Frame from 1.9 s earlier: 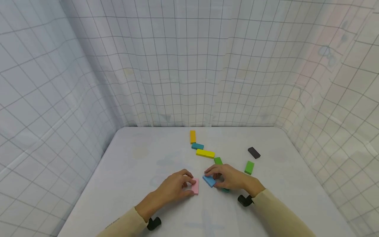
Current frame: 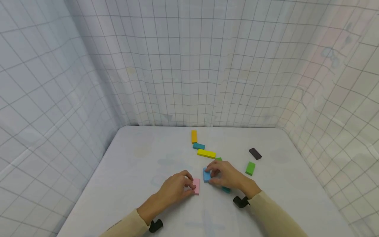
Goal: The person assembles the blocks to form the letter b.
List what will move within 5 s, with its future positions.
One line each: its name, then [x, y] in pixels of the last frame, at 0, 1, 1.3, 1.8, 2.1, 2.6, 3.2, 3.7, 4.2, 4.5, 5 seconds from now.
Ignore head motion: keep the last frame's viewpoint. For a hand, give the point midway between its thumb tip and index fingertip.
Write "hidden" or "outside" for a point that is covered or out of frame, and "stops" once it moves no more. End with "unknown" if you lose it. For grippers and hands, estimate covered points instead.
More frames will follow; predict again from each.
light blue block: [207, 175] [198, 170] [197, 170] [197, 171] stops
right hand: [201, 177] [192, 172] [191, 172] [190, 173] [190, 174] [189, 174] [189, 174] [189, 174] [190, 173] [192, 169] [196, 157]

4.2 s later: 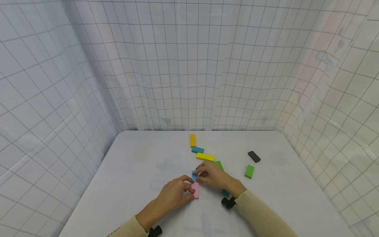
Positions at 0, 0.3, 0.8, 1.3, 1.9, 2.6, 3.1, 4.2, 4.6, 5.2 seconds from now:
long yellow block: [205, 157] [205, 157] [205, 157] [205, 157] [208, 156] [210, 157] [204, 157] [198, 159] stops
short teal block: [198, 150] [198, 150] [198, 150] [198, 150] [203, 150] [206, 150] stops
right hand: [189, 177] [191, 172] [195, 160] [195, 157] [202, 157] [203, 157] [198, 158] [192, 160] stops

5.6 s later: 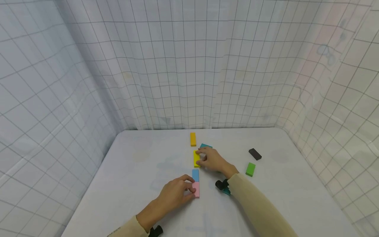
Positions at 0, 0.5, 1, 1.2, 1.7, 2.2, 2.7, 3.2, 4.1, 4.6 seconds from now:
right hand: [190, 158] [189, 159] [189, 160] [189, 160] [189, 161] [189, 161] [189, 162] [189, 162] [189, 158] [188, 148]

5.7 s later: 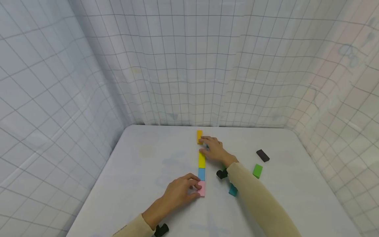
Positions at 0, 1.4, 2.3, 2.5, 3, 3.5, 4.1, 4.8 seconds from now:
right hand: [194, 145] [196, 150] [196, 152] [196, 153] [196, 153] [196, 153] [196, 154] [204, 146]

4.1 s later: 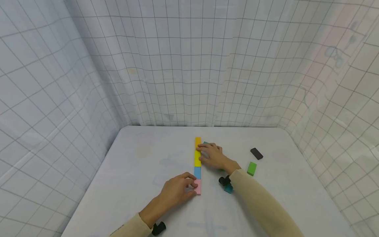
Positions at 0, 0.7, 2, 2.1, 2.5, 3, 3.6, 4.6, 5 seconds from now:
short teal block: [206, 144] [206, 144] [207, 146] [208, 146] [208, 146] [209, 146] [209, 148] [206, 155] [205, 157]
left hand: [190, 191] [190, 189] [191, 188] [191, 187] [191, 185] [192, 184] stops
right hand: [192, 153] [200, 145] [202, 146] [202, 146] [202, 147] [203, 147] [204, 148] [201, 155] [200, 156]

